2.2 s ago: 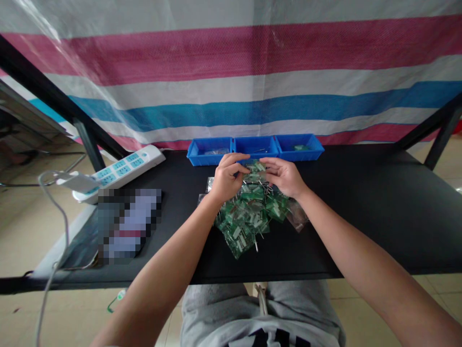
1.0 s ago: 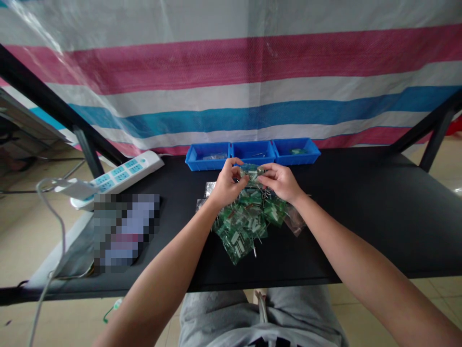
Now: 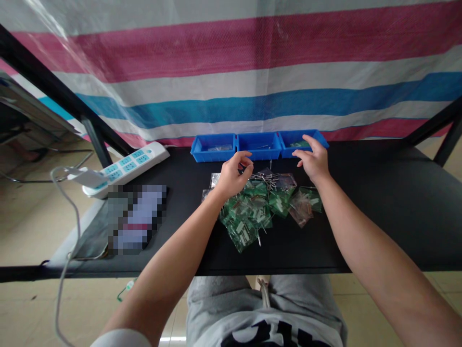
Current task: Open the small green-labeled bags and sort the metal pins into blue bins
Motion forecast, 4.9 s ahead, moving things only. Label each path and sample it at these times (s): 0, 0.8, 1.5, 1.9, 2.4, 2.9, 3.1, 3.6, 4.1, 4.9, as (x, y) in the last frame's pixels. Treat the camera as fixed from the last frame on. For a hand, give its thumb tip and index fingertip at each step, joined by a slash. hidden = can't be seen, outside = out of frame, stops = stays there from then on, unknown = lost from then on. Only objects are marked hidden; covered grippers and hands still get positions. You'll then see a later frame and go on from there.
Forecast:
small green-labeled bag: hidden (258, 188) (256, 188) (256, 177) (262, 178) (268, 166) (267, 165) (260, 171) (261, 165) (286, 137)
left hand: (251, 166)/(252, 156) (251, 174)/(256, 175) (253, 175)/(256, 177) (262, 179)/(258, 169) (261, 180)/(261, 170) (261, 179)/(260, 169) (258, 169)/(258, 170) (255, 172)/(256, 170) (258, 169)/(255, 161) (245, 158)/(243, 153)
right hand: (295, 151)/(300, 136) (260, 193)/(258, 184) (261, 189)/(258, 188) (262, 173)/(263, 178) (262, 174)/(274, 176) (275, 154)/(279, 166) (273, 156)/(275, 164) (265, 172)/(267, 169) (266, 164)/(264, 160) (291, 149)/(289, 139)

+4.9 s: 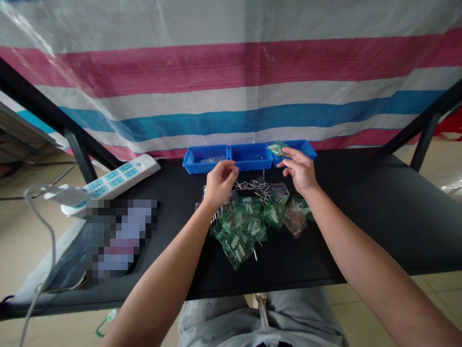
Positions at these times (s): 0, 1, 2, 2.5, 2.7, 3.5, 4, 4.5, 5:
small green-labeled bag: (277, 149) (290, 155) hidden hidden hidden hidden hidden hidden hidden
small green-labeled bag: hidden hidden (249, 192) (253, 173) (252, 177) (252, 177) (251, 178) (256, 169) (284, 154)
left hand: (238, 170)/(236, 165) (238, 179)/(243, 178) (240, 175)/(240, 175) (252, 179)/(245, 183) (251, 178)/(246, 181) (249, 182)/(246, 180) (251, 178)/(247, 174) (243, 171)/(237, 164) (237, 172)/(237, 169)
right hand: (282, 161)/(280, 150) (257, 195)/(255, 190) (255, 191)/(253, 200) (260, 171)/(255, 177) (258, 175)/(258, 172) (257, 179)/(259, 177) (258, 178)/(263, 166) (264, 173)/(262, 168) (290, 159)/(290, 149)

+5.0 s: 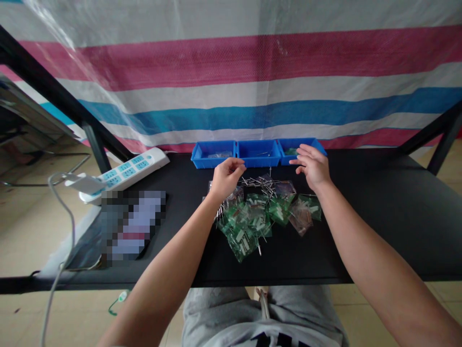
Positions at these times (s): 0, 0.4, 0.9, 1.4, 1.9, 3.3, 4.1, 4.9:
left hand: (244, 167)/(244, 165) (243, 168)/(244, 167) (242, 174)/(246, 171) (245, 181)/(249, 180) (248, 186)/(252, 188) (257, 178)/(256, 178) (255, 177)/(255, 179) (254, 179)/(254, 175)
right hand: (298, 156)/(299, 146) (287, 163)/(286, 161) (276, 177)/(273, 179) (268, 182)/(267, 182) (267, 184)/(266, 185) (265, 175)/(266, 184) (263, 183)/(261, 180) (271, 175)/(273, 154)

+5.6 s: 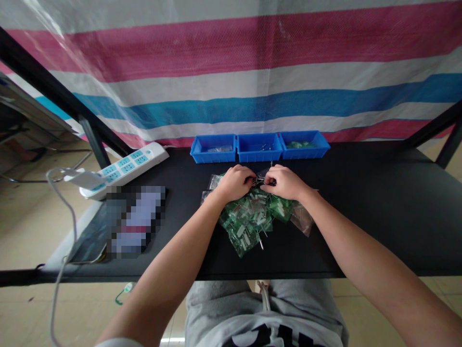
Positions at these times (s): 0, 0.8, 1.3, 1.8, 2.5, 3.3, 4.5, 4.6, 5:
metal pin: hidden (260, 179) (260, 167) (261, 168) (273, 147) hidden hidden hidden hidden
left hand: (250, 180)/(257, 179) (261, 176)/(258, 185) (253, 165)/(255, 166) (255, 167)/(255, 171) (249, 171)/(252, 163) (254, 177)/(256, 175) (256, 168)/(255, 169) (255, 166)/(255, 168) (256, 168)/(254, 175)
right hand: (262, 187)/(268, 188) (255, 185)/(259, 172) (265, 167)/(265, 174) (262, 174)/(265, 171) (274, 164)/(276, 151) (270, 174)/(268, 174) (265, 168)/(269, 178) (265, 168)/(268, 176) (263, 170)/(265, 176)

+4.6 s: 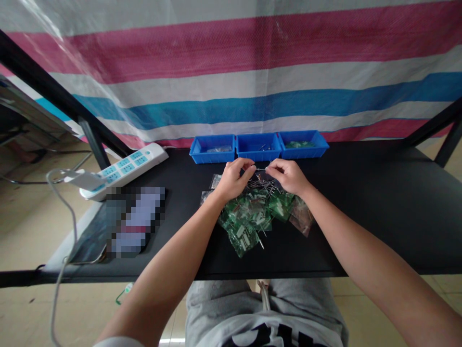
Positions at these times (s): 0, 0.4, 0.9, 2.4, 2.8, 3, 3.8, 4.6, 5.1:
left hand: (254, 167)/(254, 168) (255, 168)/(253, 175) (255, 168)/(254, 176) (251, 177)/(254, 175) (252, 181)/(253, 181) (252, 182)/(252, 183) (254, 161)/(250, 167) (259, 165)/(255, 177) (259, 171)/(255, 172)
right hand: (264, 168)/(267, 176) (262, 170)/(264, 176) (264, 168)/(264, 173) (271, 167)/(271, 163) (273, 176)/(272, 176) (272, 180)/(271, 181) (260, 176)/(256, 178) (263, 171)/(262, 174) (263, 169)/(267, 176)

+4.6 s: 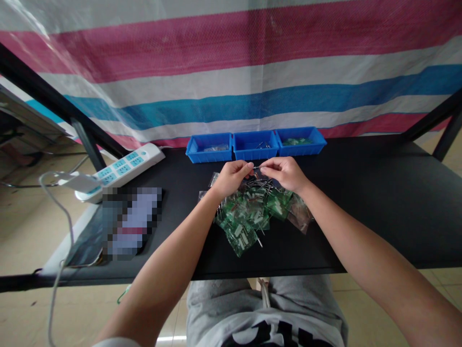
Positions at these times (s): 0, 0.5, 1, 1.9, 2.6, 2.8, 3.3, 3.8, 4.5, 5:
left hand: (256, 164)/(252, 176) (256, 169)/(252, 170) (256, 175)/(253, 175) (247, 167)/(240, 147) (245, 170)/(249, 165) (247, 174)/(252, 171) (250, 176)/(254, 175) (254, 169)/(256, 176) (253, 167)/(254, 172) (255, 171)/(254, 167)
right hand: (259, 169)/(259, 173) (260, 167)/(264, 174) (258, 170)/(261, 174) (261, 166)/(261, 169) (265, 173)/(264, 175) (263, 178)/(262, 182) (261, 179)/(262, 182) (260, 170)/(260, 173) stops

